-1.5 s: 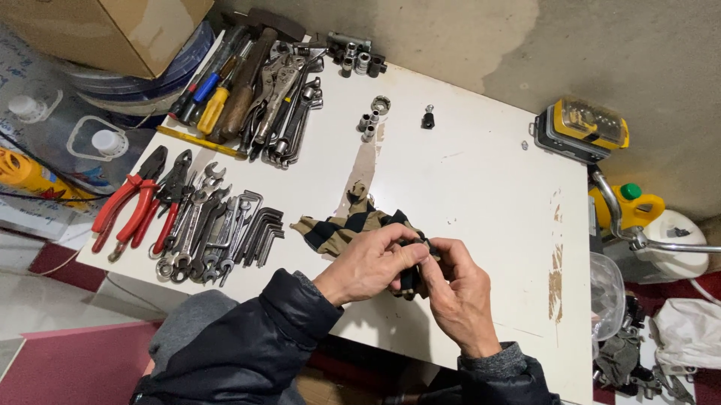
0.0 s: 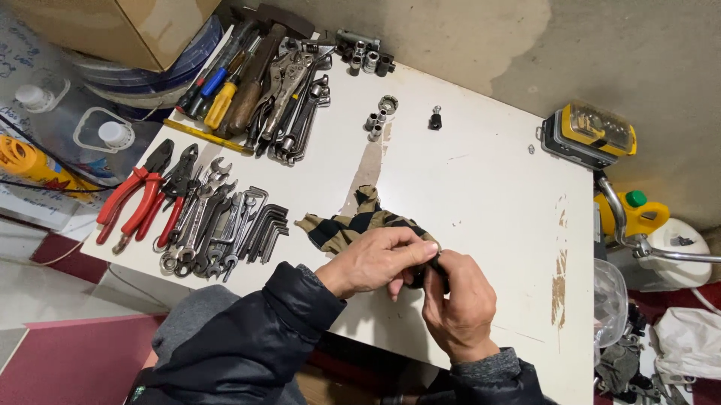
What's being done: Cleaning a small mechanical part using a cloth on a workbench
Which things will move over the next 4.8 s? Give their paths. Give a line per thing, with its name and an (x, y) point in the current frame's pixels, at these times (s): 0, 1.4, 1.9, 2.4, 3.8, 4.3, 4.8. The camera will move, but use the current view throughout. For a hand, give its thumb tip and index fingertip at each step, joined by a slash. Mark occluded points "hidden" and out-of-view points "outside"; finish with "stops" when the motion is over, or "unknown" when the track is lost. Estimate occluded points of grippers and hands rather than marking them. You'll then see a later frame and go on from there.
left hand: (435, 249)/(428, 266) (433, 252)/(438, 249) (431, 266)/(438, 245) (430, 267)/(433, 244) (432, 252)/(432, 250) (435, 268)/(439, 243) (431, 271)/(440, 240)
right hand: (433, 262)/(433, 257) (433, 264)/(427, 246) (435, 262)/(429, 239) (433, 261)/(428, 238) (432, 264)/(423, 246) (432, 264)/(429, 242) (436, 264)/(437, 234)

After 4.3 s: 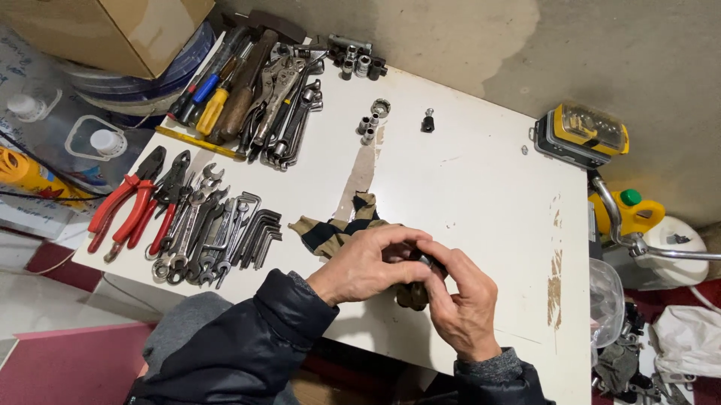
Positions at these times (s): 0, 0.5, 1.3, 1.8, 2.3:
olive and black striped cloth: (366, 225) (366, 227) (402, 257) (410, 257) (362, 228)
small metal socket: (425, 261) (424, 258) (402, 225) (402, 242) (414, 250)
left hand: (428, 270)/(433, 246) (424, 273)/(434, 243) (408, 226)/(412, 225) (410, 222)/(413, 241) (424, 257)/(422, 250)
right hand: (426, 267)/(423, 245) (430, 266)/(431, 236) (439, 255)/(444, 240) (440, 259)/(441, 244) (417, 257)/(424, 263)

